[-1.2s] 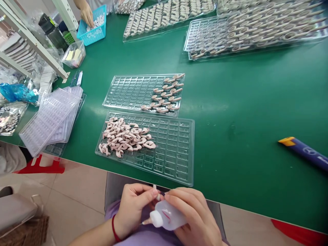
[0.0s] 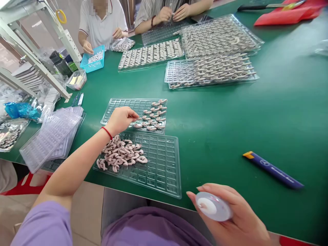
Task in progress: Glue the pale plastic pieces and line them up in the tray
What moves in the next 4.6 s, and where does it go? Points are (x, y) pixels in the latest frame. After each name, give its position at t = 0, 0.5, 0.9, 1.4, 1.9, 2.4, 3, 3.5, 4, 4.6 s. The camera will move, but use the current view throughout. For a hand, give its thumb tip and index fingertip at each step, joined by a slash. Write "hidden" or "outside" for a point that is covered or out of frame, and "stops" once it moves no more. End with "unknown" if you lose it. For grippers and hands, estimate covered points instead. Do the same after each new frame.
translucent glue bottle: (213, 206) (215, 206) (214, 206) (195, 202) (161, 199) (183, 197) (189, 226) (187, 228) (187, 228) (163, 233)
pale curved plastic piece: hidden hidden (140, 150) (153, 177) (146, 179) (139, 188) (142, 192) (142, 191) (142, 190) (146, 205)
left hand: (135, 120)/(139, 120) (138, 124)/(138, 124) (142, 149)/(136, 149) (153, 181)/(152, 172) (151, 188)/(144, 177) (143, 195)/(141, 188) (136, 198)/(143, 195) (137, 198)/(144, 195) (136, 197)/(144, 195) (151, 208)/(151, 212)
right hand: (192, 196)/(202, 191) (192, 196)/(203, 190) (192, 196)/(203, 191) (177, 192)/(184, 186) (158, 190)/(153, 187) (170, 195)/(175, 181) (187, 227)/(182, 208) (185, 229)/(178, 208) (185, 228)/(178, 209) (167, 219)/(158, 213)

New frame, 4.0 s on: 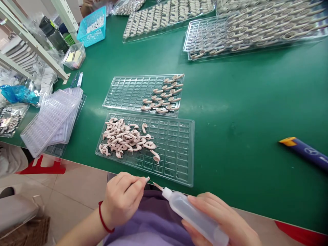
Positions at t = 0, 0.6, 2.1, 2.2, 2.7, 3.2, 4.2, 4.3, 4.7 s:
translucent glue bottle: (196, 217) (168, 219) (219, 216) (234, 212) (236, 184) (239, 183) (213, 189) (206, 191) (209, 195)
pale curved plastic piece: (147, 179) (151, 192) (151, 193) (152, 191) (144, 98) (147, 92) stops
pale curved plastic piece: hidden hidden hidden hidden hidden hidden (176, 156) (177, 164) (176, 183)
left hand: (139, 182)/(148, 181) (155, 193)/(154, 196) (152, 197)/(153, 194) (152, 195)/(153, 192) (142, 104)/(144, 102) (142, 94)/(146, 93) (190, 170)/(172, 148) (195, 182)/(173, 159) (170, 186)/(180, 179)
right hand: (192, 214)/(188, 198) (173, 204)/(163, 200) (194, 202)/(203, 195) (203, 196)/(215, 190) (206, 175)/(217, 169) (209, 175)/(219, 170) (188, 180)/(199, 172) (182, 181)/(192, 174) (180, 187)/(188, 183)

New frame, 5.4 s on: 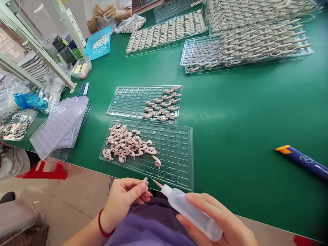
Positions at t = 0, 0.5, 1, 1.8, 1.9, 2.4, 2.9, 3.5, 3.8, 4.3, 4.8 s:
translucent glue bottle: (192, 212) (195, 216) (191, 216) (201, 218) (198, 212) (167, 212) (166, 211) (223, 213) (239, 187) (236, 185) (234, 184)
pale curved plastic piece: (146, 182) (146, 183) (147, 182) (148, 184) (148, 191) (152, 193) (153, 192) (151, 193) (144, 147) (151, 93) (159, 88)
left hand: (149, 184)/(151, 189) (142, 187)/(147, 183) (143, 188)/(148, 183) (142, 192)/(148, 186) (146, 196)/(150, 190) (156, 196)/(156, 201) (159, 195)/(158, 199) (150, 195)/(154, 192) (143, 146)/(147, 148) (145, 95)/(149, 95) (149, 93)/(157, 92)
right hand: (186, 213)/(186, 197) (189, 216)/(187, 200) (185, 215)/(181, 199) (192, 217)/(188, 199) (189, 214)/(187, 195) (177, 205)/(164, 200) (174, 204)/(162, 200) (197, 202)/(209, 195) (209, 181)/(228, 174) (209, 178)/(223, 171) (210, 178)/(222, 171)

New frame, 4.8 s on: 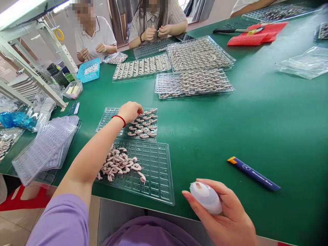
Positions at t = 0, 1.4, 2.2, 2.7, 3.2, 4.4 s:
translucent glue bottle: (206, 197) (183, 221) (174, 234) (173, 233) outside (159, 237)
pale curved plastic piece: hidden (136, 202) (134, 199) (134, 199) (147, 222) (146, 214)
left hand: (136, 115)/(142, 115) (142, 211)/(136, 197) (130, 202)/(134, 199) (130, 202)/(134, 200) (152, 227)/(150, 223) (150, 214)/(152, 225)
right hand: (188, 193)/(196, 186) (175, 221)/(175, 201) (171, 233)/(164, 215) (171, 233)/(163, 214) (167, 236)/(159, 221) (164, 226)/(153, 220)

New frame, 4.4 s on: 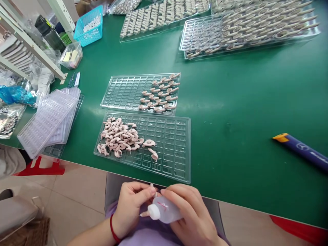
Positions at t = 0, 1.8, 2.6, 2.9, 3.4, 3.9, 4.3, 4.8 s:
translucent glue bottle: (166, 209) (247, 180) (246, 179) (244, 179) (199, 195) (189, 199) (192, 209) (186, 210)
pale curved plastic piece: (153, 188) (153, 71) (156, 76) stops
pale curved plastic piece: hidden hidden (146, 136) (157, 143) (174, 184) (143, 179) (141, 178) (141, 176)
left hand: (157, 188)/(158, 196) (152, 73)/(156, 69) (143, 139)/(146, 140) (158, 142)/(161, 138) (171, 185)/(173, 179) (148, 184)/(144, 183) (139, 181)/(142, 180) (135, 179)/(141, 176)
right hand: (172, 199)/(161, 194) (216, 171)/(230, 165) (216, 171)/(228, 166) (213, 171)/(224, 165) (176, 186)/(184, 180) (184, 206)/(189, 188) (187, 209)/(186, 193) (182, 206)/(178, 193)

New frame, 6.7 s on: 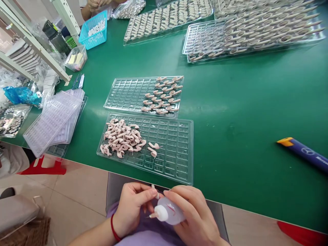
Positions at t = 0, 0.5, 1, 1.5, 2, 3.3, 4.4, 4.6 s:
translucent glue bottle: (170, 210) (169, 209) (236, 195) (236, 192) (242, 191) (187, 195) (193, 201) (195, 201)
pale curved plastic piece: (155, 190) (154, 191) (140, 133) (136, 102) (139, 104) stops
pale curved plastic piece: (154, 146) (154, 146) (154, 146) (154, 146) (154, 145) (166, 198) (170, 208) (154, 191)
left hand: (158, 189)/(159, 197) (159, 189)/(157, 195) (140, 137)/(142, 137) (131, 103)/(136, 105) (156, 141)/(148, 140) (163, 203)/(164, 201) (172, 214)/(170, 213) (153, 194)/(156, 192)
right hand: (176, 199)/(164, 196) (174, 198)/(163, 195) (202, 180)/(219, 174) (204, 176)/(221, 172) (205, 175)/(221, 171) (170, 197)/(178, 176) (176, 207)/(178, 186) (183, 208)/(189, 182)

